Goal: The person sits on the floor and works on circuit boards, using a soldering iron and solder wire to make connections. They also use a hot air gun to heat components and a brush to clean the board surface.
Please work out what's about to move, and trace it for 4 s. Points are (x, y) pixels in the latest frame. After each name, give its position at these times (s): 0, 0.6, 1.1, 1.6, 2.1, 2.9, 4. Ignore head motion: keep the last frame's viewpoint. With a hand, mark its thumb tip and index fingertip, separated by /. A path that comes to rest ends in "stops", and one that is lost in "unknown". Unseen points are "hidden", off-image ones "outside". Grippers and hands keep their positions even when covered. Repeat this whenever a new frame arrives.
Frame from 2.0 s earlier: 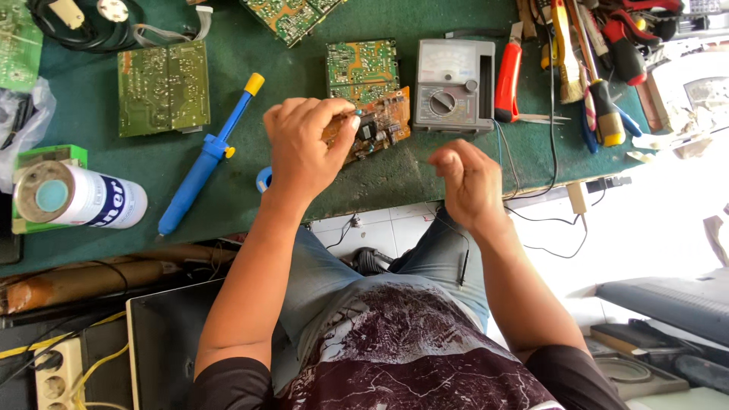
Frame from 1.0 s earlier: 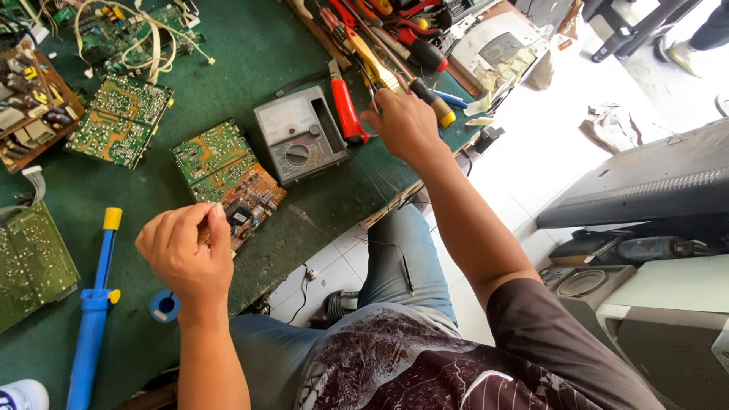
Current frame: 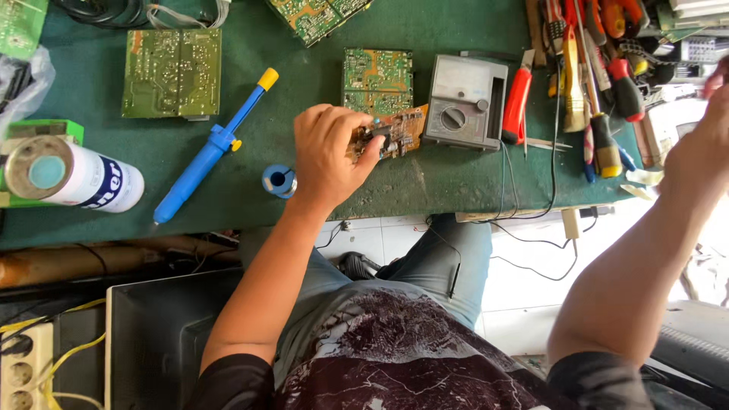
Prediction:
circuit board with brown top and light green underside: (387, 133) (393, 140) (392, 142) (395, 143) (322, 104) (280, 91) (280, 91)
red-handled pliers: (539, 109) (408, 193) (406, 189) (411, 193) (470, 213) (445, 207) (640, 76)
left hand: (379, 135)/(369, 125) (390, 152)/(375, 137) (387, 155)/(374, 139) (386, 155)/(375, 139) (315, 124)/(303, 117) (338, 142)/(336, 121) (354, 199)/(355, 188)

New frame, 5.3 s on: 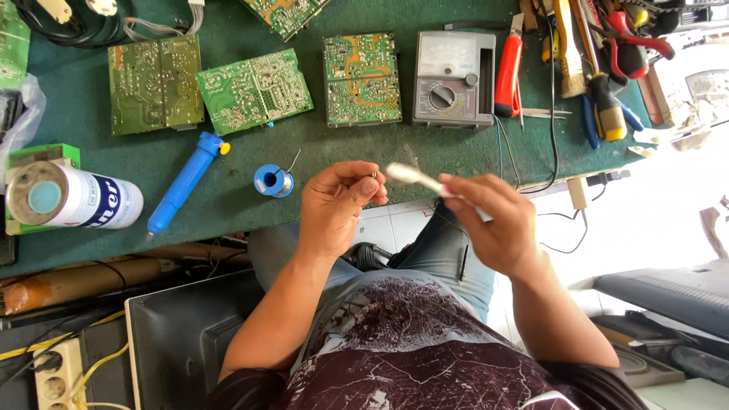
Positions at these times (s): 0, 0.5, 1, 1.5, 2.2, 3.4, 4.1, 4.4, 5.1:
pink and white toothbrush: (439, 187) (433, 188) (456, 176) (452, 177) (440, 184) (429, 200) (436, 183) (435, 179) (461, 144)
tiny electronic component: (375, 174) (374, 180) (381, 177) (379, 181) (382, 176) (404, 184) (380, 182) (384, 185) (389, 181)
left hand: (376, 184)/(374, 168) (379, 182)/(380, 169) (382, 187)/(382, 169) (378, 188)/(378, 171) (385, 184)/(381, 162) (402, 190)/(403, 176) (387, 192)/(378, 172) (385, 194)/(383, 178) (385, 191)/(383, 180)
right hand: (449, 197)/(444, 181) (449, 188)/(441, 176) (463, 179)/(458, 168) (460, 181)/(454, 170) (459, 182)/(453, 175) (411, 188)/(415, 183) (445, 190)/(438, 174) (439, 185)/(433, 175) (475, 161)/(467, 153)

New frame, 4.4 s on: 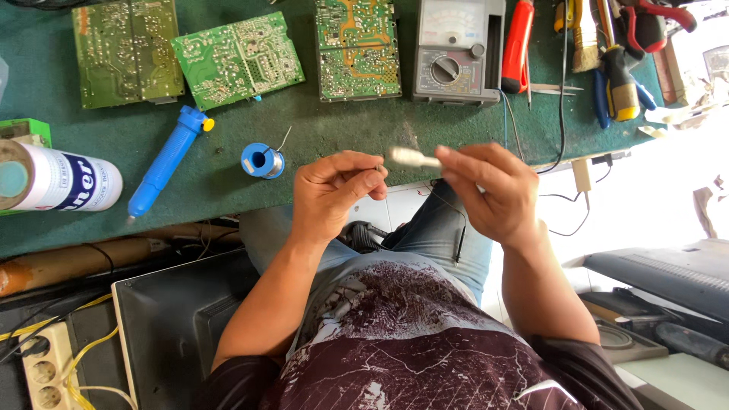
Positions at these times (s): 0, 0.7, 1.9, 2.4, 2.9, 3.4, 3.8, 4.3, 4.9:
pink and white toothbrush: (435, 162) (456, 125) outside (649, 20) (630, 39) (613, 57) (600, 70) stops
red utility knife: (517, 43) (517, 43) (517, 43) (517, 43) (514, 44) (611, 15) (447, 192) (428, 207) (419, 205)
tiny electronic component: (379, 167) (385, 163) (342, 165) (349, 141) (349, 144) (347, 147) (361, 170) (379, 195) (382, 195)
left hand: (381, 177)/(379, 160) (380, 173)/(379, 162) (342, 171)/(341, 163) (344, 152)/(341, 139) (347, 152)/(346, 141) (344, 156)/(345, 144) (360, 178)/(359, 163) (372, 205)/(372, 192) (376, 206)/(375, 195)
right hand: (439, 168)/(433, 157) (478, 142)/(469, 133) (692, 8)/outside (659, 48)/(665, 22) (515, 23)/(534, 6) (623, 16)/outside (429, 199)/(430, 173) (410, 204)/(401, 193) (408, 205)/(400, 192)

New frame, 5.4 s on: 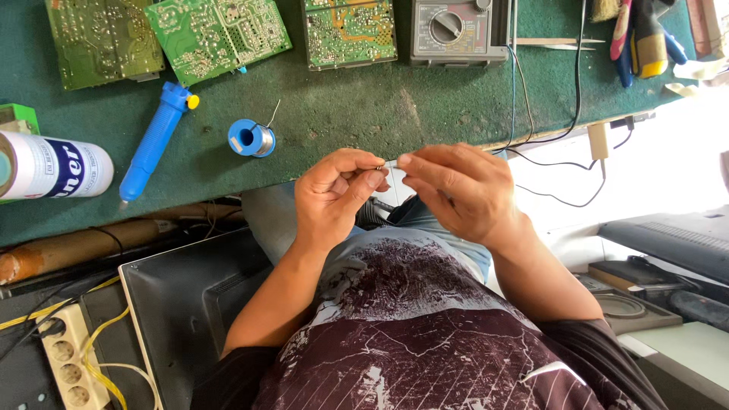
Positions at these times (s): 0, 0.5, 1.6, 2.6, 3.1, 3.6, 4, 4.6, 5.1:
red utility knife: (417, 171) (417, 170) (438, 169) (420, 162) (426, 157) (423, 156) (423, 160) stops
tiny electronic component: (379, 167) (380, 165) (383, 162) (383, 154) stops
left hand: (378, 177)/(377, 165) (379, 174)/(376, 164) (379, 166)/(379, 156) (382, 160)/(382, 151) stops
right hand: (411, 176)/(401, 163) (410, 176)/(402, 163) (418, 169)/(410, 158) (406, 154)/(402, 148) (410, 151)/(407, 150) (405, 149)/(405, 150) stops

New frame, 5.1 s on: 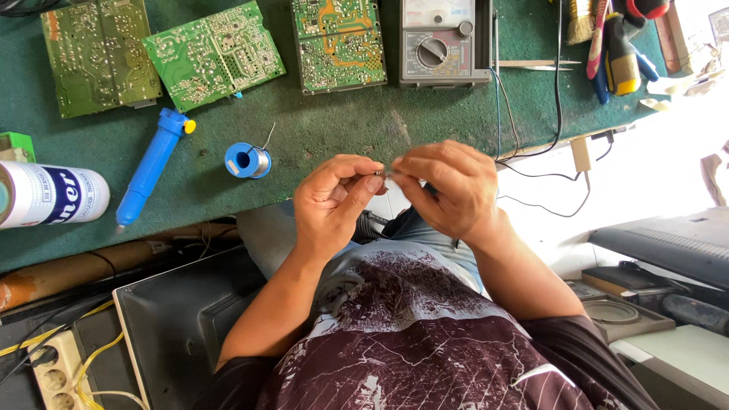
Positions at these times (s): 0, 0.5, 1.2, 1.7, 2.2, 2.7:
red utility knife: (418, 179) (419, 178) (435, 185) (429, 184) (417, 187) (417, 177)
tiny electronic component: (379, 172) (378, 171) (388, 186) (375, 183) (379, 181) (368, 177)
left hand: (377, 178)/(376, 170) (375, 179)/(376, 170) (384, 195)/(381, 179) (370, 187)/(371, 177) (376, 183)/(378, 182) (356, 175)/(363, 176)
right hand: (395, 173)/(395, 170) (397, 171)/(397, 168) (387, 191)/(394, 183) (390, 184)/(396, 182) (382, 182)/(389, 186) (391, 168)/(389, 161)

